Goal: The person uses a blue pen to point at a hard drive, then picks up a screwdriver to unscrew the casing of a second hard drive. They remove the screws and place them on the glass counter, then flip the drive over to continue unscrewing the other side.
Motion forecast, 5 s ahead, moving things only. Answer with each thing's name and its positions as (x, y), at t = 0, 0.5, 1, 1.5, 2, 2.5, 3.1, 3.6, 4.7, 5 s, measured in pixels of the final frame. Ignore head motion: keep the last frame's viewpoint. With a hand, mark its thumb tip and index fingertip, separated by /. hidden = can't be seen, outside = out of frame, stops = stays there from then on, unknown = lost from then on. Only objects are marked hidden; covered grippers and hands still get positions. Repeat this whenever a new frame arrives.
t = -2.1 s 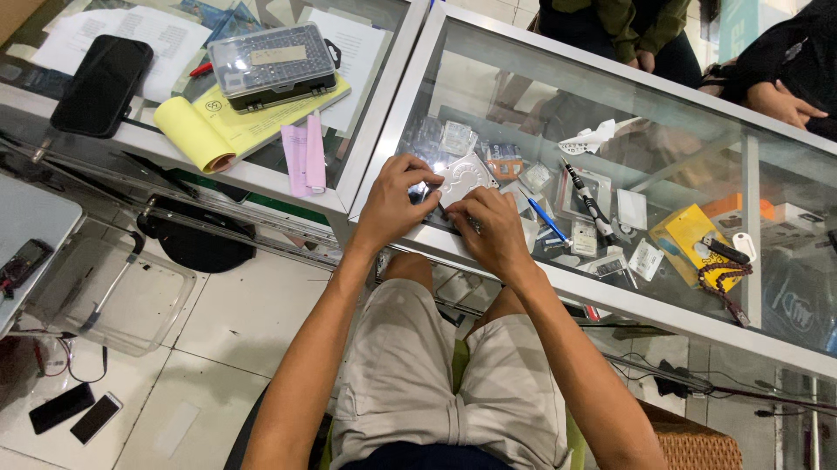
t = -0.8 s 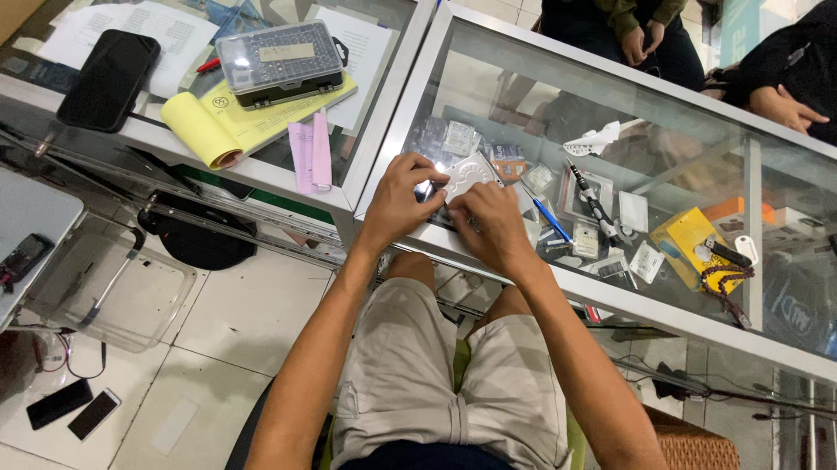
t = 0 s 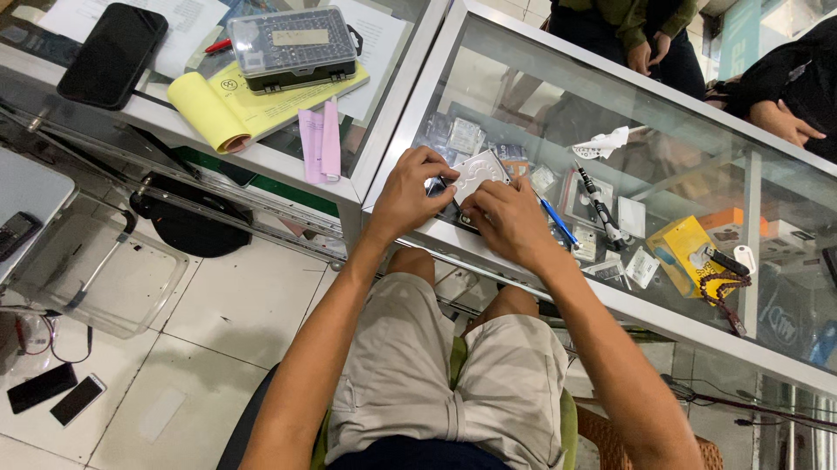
black and silver screwdriver: (599, 205) (599, 205) (599, 205) (599, 205) (599, 205) (619, 187) (651, 178) (545, 156) (529, 156) (525, 138)
left hand: (454, 189)/(457, 177) (454, 189)/(457, 178) (458, 197)/(459, 178) (461, 200)/(463, 179) (464, 205)/(465, 178) (463, 199)/(464, 176) (456, 171)/(459, 153) (494, 172)/(459, 154) (483, 172)/(461, 163) (484, 166)/(462, 163)
right hand: (468, 211)/(471, 210) (463, 213)/(472, 204) (465, 210)/(470, 205) (575, 181)/(576, 185) (565, 219)/(571, 219) (561, 215)/(571, 208) (618, 185)/(636, 181) (545, 171)/(559, 165) (529, 173)/(539, 167) (513, 154)/(524, 139)

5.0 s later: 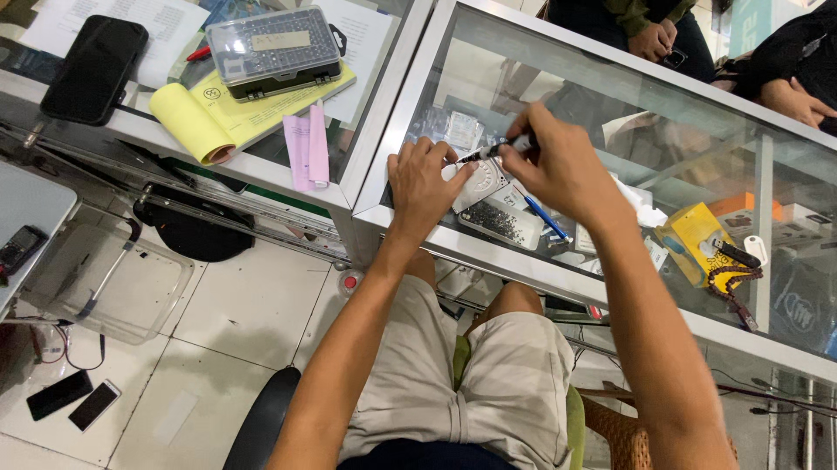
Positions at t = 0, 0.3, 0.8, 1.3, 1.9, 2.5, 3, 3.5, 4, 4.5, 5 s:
black and silver screwdriver: (497, 150) (479, 137) (478, 133) (474, 138) (472, 140) (480, 151) stops
left hand: (476, 165)/(453, 163) (468, 168)/(454, 162) (462, 168)/(455, 162) (463, 169)/(456, 161) (464, 168)/(453, 162) (463, 176)/(454, 165) stops
right hand: (503, 154)/(514, 137) (477, 124)/(504, 116) (472, 123)/(511, 109) (470, 121)/(497, 113) (471, 146)/(485, 109) (472, 118)/(510, 121) (463, 142)/(502, 123) (454, 112)/(500, 105) (484, 131)/(484, 116) (456, 122)/(508, 117) (473, 128)/(506, 120)

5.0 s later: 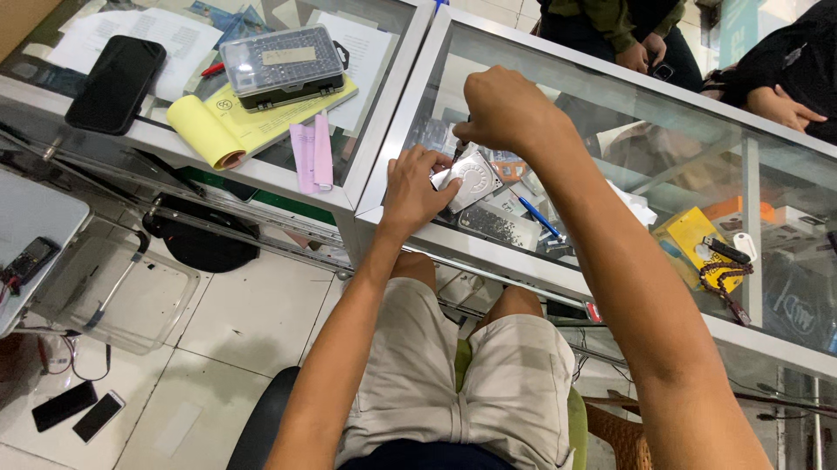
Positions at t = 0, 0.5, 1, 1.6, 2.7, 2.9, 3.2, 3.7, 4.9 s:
silver hard drive: (467, 179) (466, 179) (483, 182) (483, 184) (492, 180) stops
black and silver screwdriver: (464, 141) (465, 142) (512, 142) (535, 134) (544, 162) (544, 162) (543, 155) (528, 133) (526, 125)
left hand: (458, 179)/(448, 169) (458, 181)/(448, 170) (475, 178)/(465, 162) (483, 178)/(474, 164) (513, 170)/(495, 161) (512, 168)/(495, 161) (514, 166)/(496, 162) (517, 166)/(499, 161) (499, 173)/(500, 161)
right hand: (467, 132)/(497, 123) (468, 144)/(479, 130) (502, 146)/(518, 136) (534, 136)/(547, 128) (550, 160)/(563, 157) (550, 159)/(564, 157) (550, 157)/(561, 152) (540, 132)/(540, 117) (526, 121)/(536, 108)

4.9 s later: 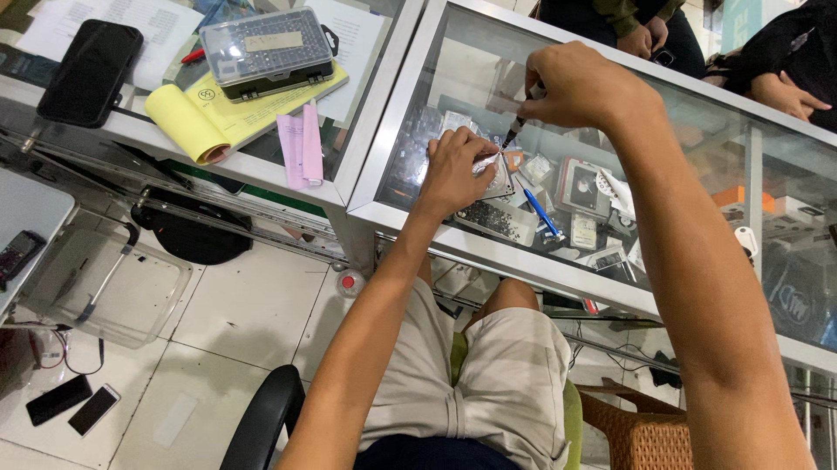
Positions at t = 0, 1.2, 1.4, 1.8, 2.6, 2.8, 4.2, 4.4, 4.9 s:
right hand: (523, 113)/(534, 99) (511, 93)/(560, 99) (525, 121)/(541, 87) (511, 114)/(543, 99) (517, 108)/(557, 103) (515, 133)/(552, 110) (498, 106)/(555, 99) (526, 118)/(550, 106) (498, 97)/(560, 105)

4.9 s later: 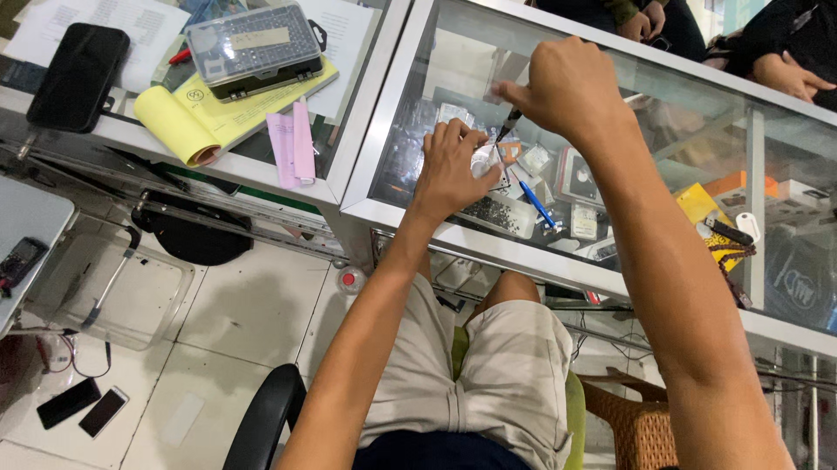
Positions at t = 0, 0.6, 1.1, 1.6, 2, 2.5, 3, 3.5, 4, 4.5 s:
silver hard drive: (480, 167) (484, 165) (483, 165) (488, 158) (489, 146) (475, 147) (479, 153) (471, 144) (467, 140) (467, 137)
black and silver screwdriver: (511, 117) (520, 116) (535, 117) (599, 156) (586, 178) (581, 178) (561, 181) (555, 182) (560, 183) (548, 202)
left hand: (500, 167)/(486, 141) (507, 185)/(489, 144) (506, 189)/(488, 148) (515, 179)/(495, 125) (495, 137)/(490, 111) (477, 132)/(468, 115) (480, 135)/(477, 116) (463, 126)/(455, 113) (465, 134)/(454, 117) (456, 128)/(446, 108)
right hand: (489, 88)/(553, 94) (512, 101)/(549, 97) (539, 117)/(541, 108) (616, 158)/(622, 154) (605, 183)/(607, 181) (606, 186)/(606, 183) (587, 191)/(587, 187) (576, 192)/(577, 190) (577, 191)/(581, 190) (561, 205)/(568, 206)

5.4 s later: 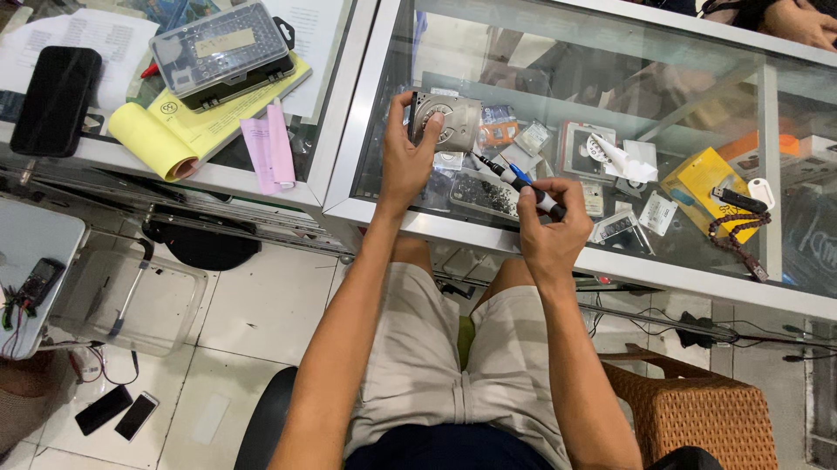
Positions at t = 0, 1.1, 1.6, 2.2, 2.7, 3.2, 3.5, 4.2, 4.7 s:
black and silver screwdriver: (518, 184) (506, 168) (500, 161) (500, 160) (507, 167) (502, 166) (501, 165) (785, 167) (677, 152)
right hand: (531, 189)/(539, 185) (506, 181)/(527, 156) (509, 162)/(541, 181) (510, 161)/(538, 178) (512, 183)/(526, 167) (510, 170)/(534, 184) (506, 174)/(525, 174) (763, 196)/(738, 176) (656, 157)/(657, 159)

